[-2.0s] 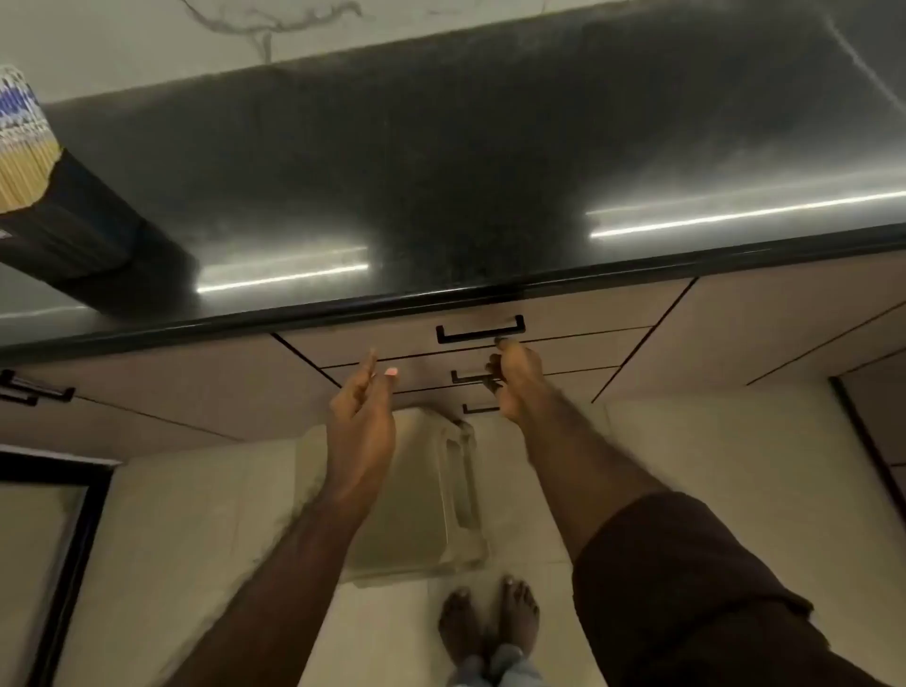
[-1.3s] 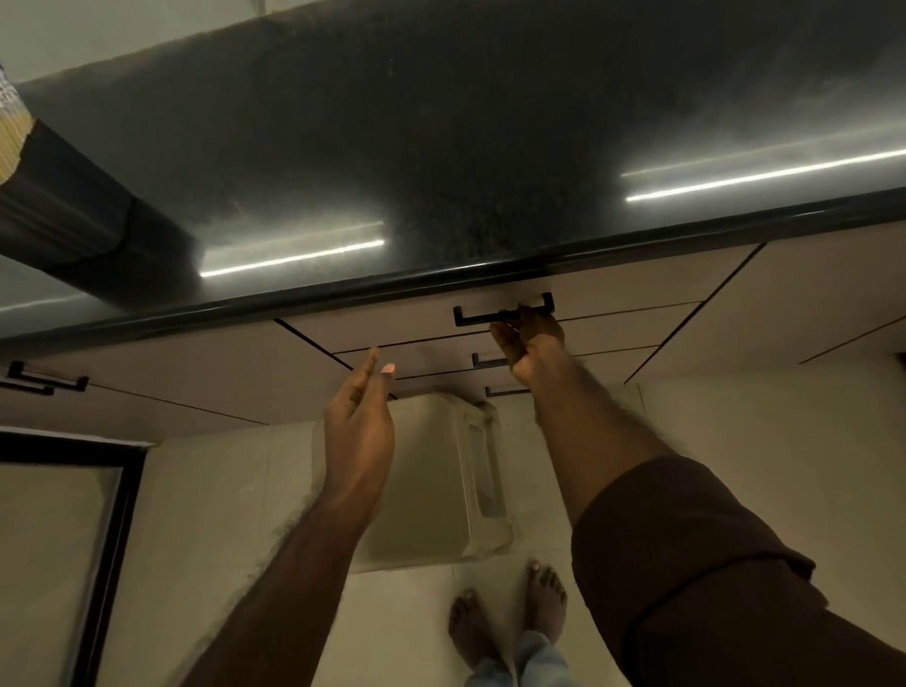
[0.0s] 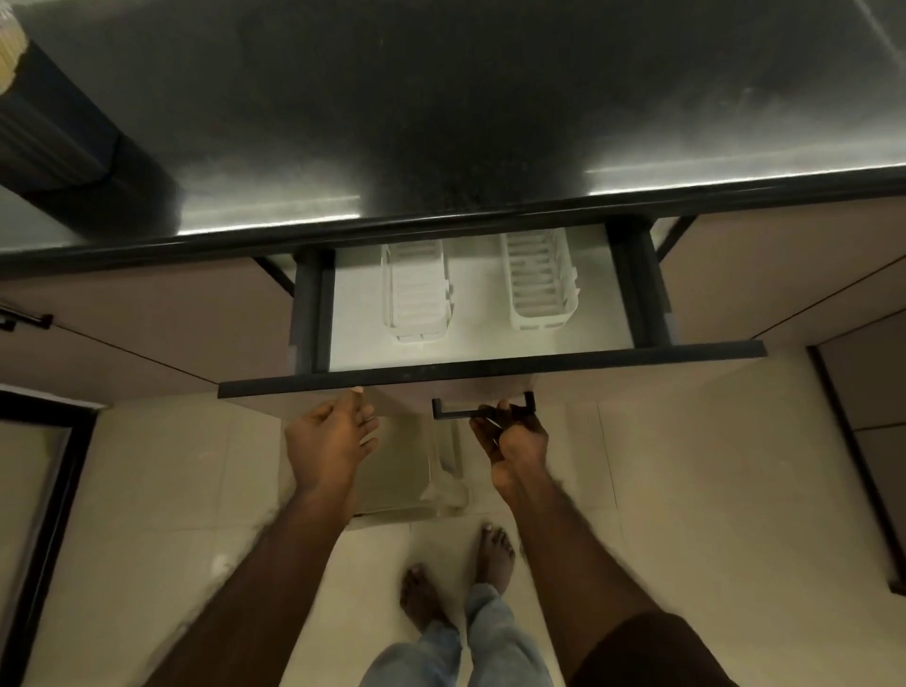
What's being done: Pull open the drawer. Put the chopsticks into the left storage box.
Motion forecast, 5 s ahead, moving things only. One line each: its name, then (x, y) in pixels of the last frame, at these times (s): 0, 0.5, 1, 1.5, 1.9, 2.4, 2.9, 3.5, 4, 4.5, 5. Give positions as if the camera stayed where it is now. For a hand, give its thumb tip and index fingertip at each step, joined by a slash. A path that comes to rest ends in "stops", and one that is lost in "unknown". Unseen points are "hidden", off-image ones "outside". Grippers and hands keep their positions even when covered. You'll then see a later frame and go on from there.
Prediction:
kitchen drawer with black handle: (481, 323) (483, 343) (481, 357) (488, 334) stops
left hand: (359, 391)/(367, 397) (356, 463)/(362, 472) (338, 525)/(355, 514) (350, 514)/(362, 530) (325, 497)/(335, 501) (106, 506)/(110, 472) outside outside outside outside outside
right hand: (495, 409)/(494, 406) (497, 481)/(501, 477) (509, 517)/(503, 520) (511, 520)/(509, 548) (460, 485)/(469, 501) (274, 463)/(311, 471) outside outside outside outside outside

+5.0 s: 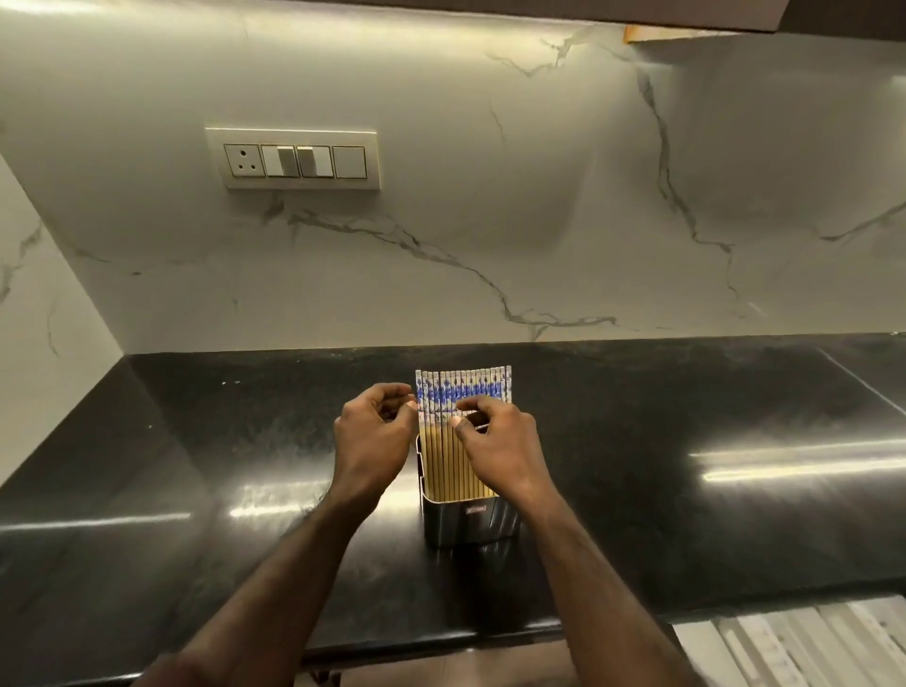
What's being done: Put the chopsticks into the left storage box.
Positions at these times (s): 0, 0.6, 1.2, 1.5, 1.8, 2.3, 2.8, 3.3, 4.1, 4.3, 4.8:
bunch of blue-patterned wooden chopsticks: (426, 450) (426, 450) (429, 438) (438, 403) (438, 368) (455, 380) (491, 403) (646, 553) outside outside outside
left hand: (413, 400)/(409, 384) (432, 390)/(431, 384) (429, 389)/(433, 382) (437, 350)/(440, 345) (422, 301)/(423, 300) (443, 321)/(446, 322) (481, 330)/(486, 331) (640, 452)/(646, 448) outside outside outside
right hand: (456, 412)/(458, 395) (444, 402)/(443, 389) (434, 412)/(434, 403) (425, 429)/(423, 426) (455, 419)/(438, 419) (470, 427)/(451, 428) (519, 472)/(491, 466) (666, 671)/(629, 646) outside outside outside

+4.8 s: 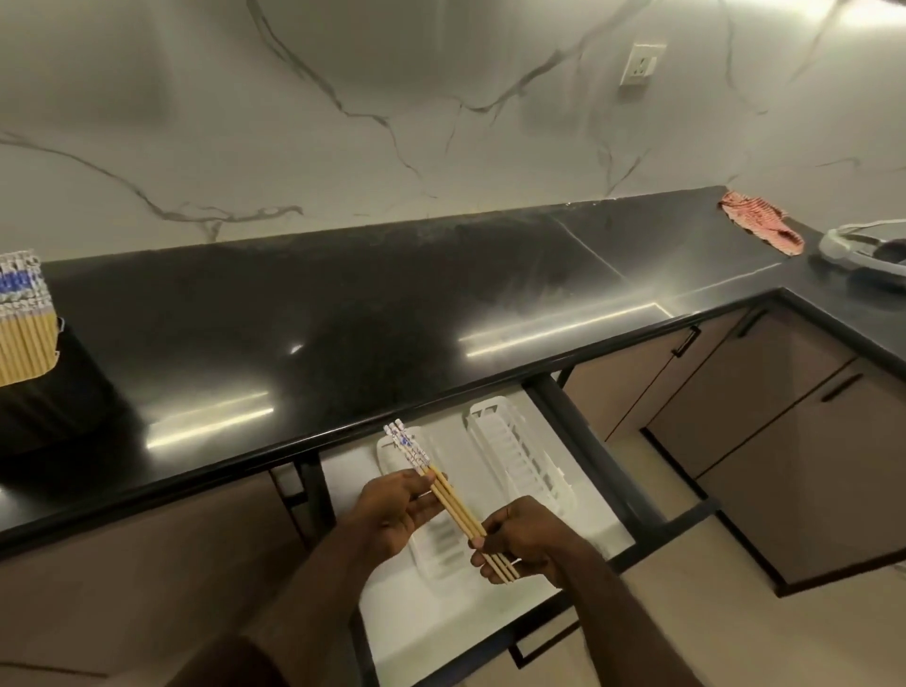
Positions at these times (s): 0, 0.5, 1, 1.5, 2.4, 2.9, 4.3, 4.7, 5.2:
bunch of blue-patterned wooden chopsticks: (449, 499) (453, 505) (437, 511) (435, 511) (441, 501) (436, 488) stops
left hand: (431, 482)/(440, 479) (437, 480)/(447, 480) (423, 473)/(438, 478) (426, 470)/(437, 475) (430, 473)/(442, 476) (429, 474)/(438, 477) outside outside outside
right hand: (477, 542)/(475, 547) (481, 521)/(480, 530) (451, 528)/(454, 531) (455, 526)/(453, 524) (471, 509)/(463, 500) (471, 503)/(460, 492) outside outside outside

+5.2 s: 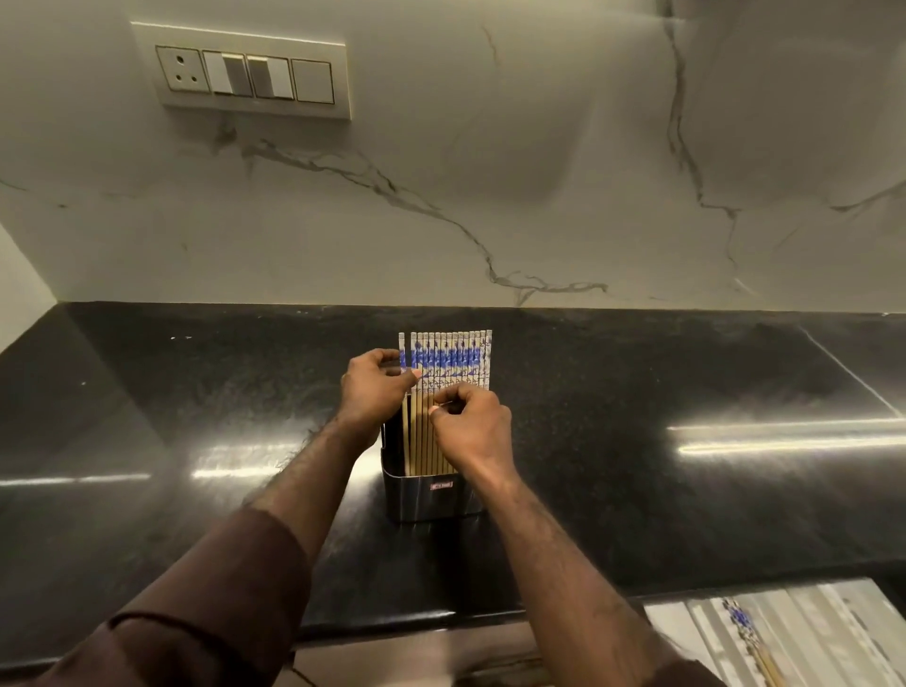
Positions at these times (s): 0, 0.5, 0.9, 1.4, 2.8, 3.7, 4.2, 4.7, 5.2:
bunch of blue-patterned wooden chopsticks: (412, 416) (412, 415) (404, 373) (430, 343) outside outside outside outside outside
left hand: (417, 372)/(404, 355) (419, 375)/(403, 348) (415, 329)/(399, 295) (438, 274)/(425, 249) outside (818, 667)/(809, 666) (784, 670)/(785, 670) (779, 665)/(788, 671) (774, 659)/(786, 672)
right hand: (439, 406)/(431, 396) (435, 406)/(431, 396) (415, 401)/(423, 375) (425, 400)/(409, 395) outside outside outside outside outside

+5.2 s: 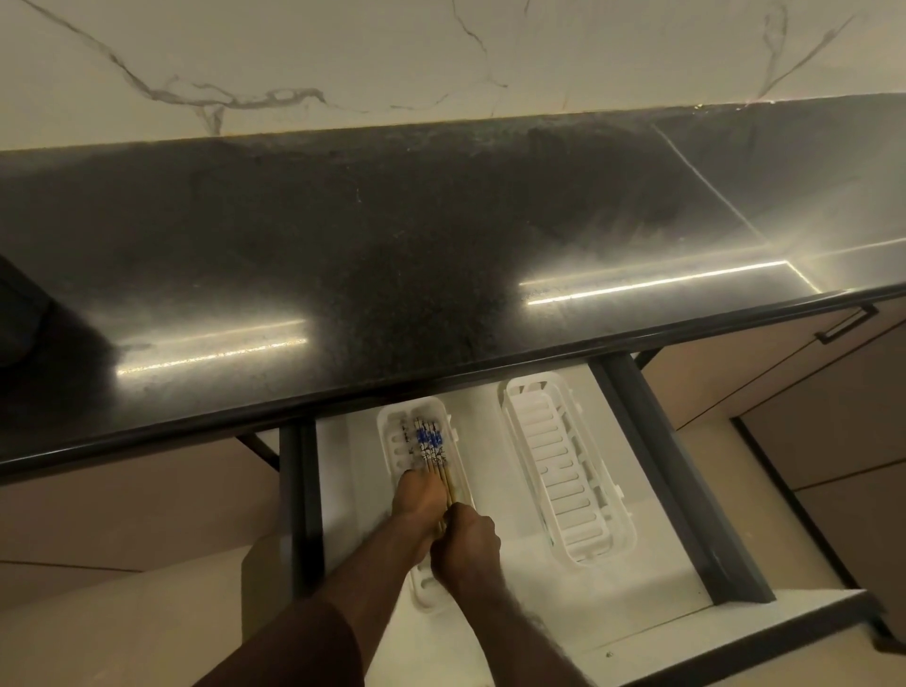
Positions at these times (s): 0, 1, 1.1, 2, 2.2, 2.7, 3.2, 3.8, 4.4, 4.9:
left hand: (425, 472)/(448, 481) (308, 349)/(330, 367) (220, 316)/(246, 336) outside outside outside outside outside outside outside
right hand: (441, 531)/(442, 520) (382, 370)/(375, 351) (297, 336)/(294, 322) outside outside outside outside outside outside outside

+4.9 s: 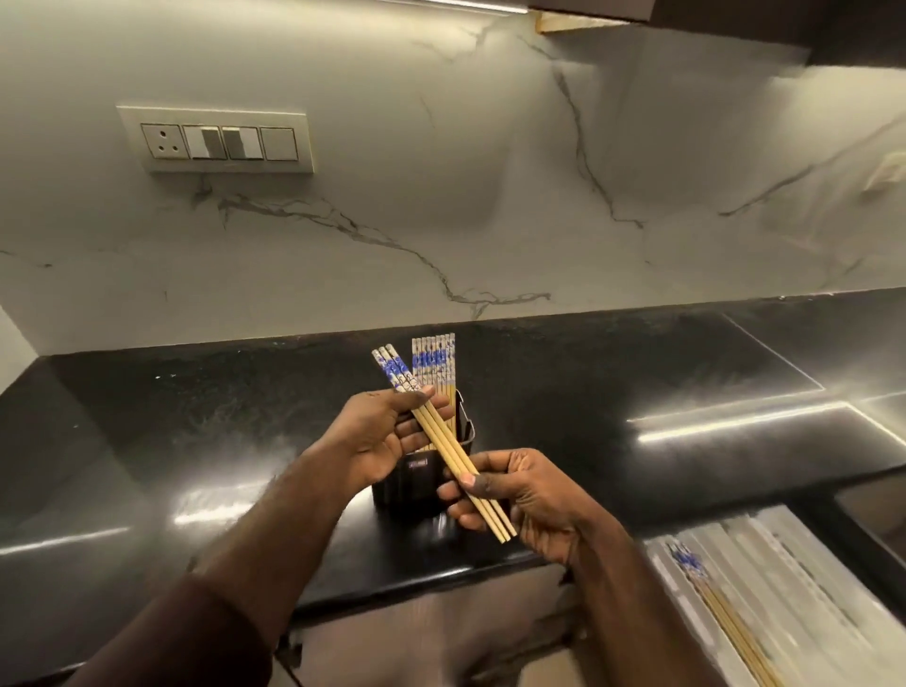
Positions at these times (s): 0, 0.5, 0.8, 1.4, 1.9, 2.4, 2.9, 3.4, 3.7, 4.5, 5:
bunch of blue-patterned wooden chopsticks: (443, 442) (630, 574) (846, 659) outside (838, 632) (760, 621) (726, 617) (726, 619) (732, 622) (744, 623) (770, 628)
left hand: (430, 397)/(441, 396) (611, 514)/(617, 510) (812, 585)/(799, 578) outside/(903, 610) (810, 600)/(819, 611) (750, 590)/(773, 598) (723, 585)/(742, 595) (719, 582)/(750, 596) (711, 581)/(742, 597) (709, 578)/(744, 591) (735, 559)/(749, 578)
right hand: (460, 482)/(444, 476) (677, 654)/(646, 640) outside outside (892, 672)/(881, 674) (784, 648)/(778, 653) (745, 638)/(737, 640) (739, 648)/(732, 646) (743, 653)/(735, 651) (752, 636)/(739, 631) (775, 584)/(759, 573)

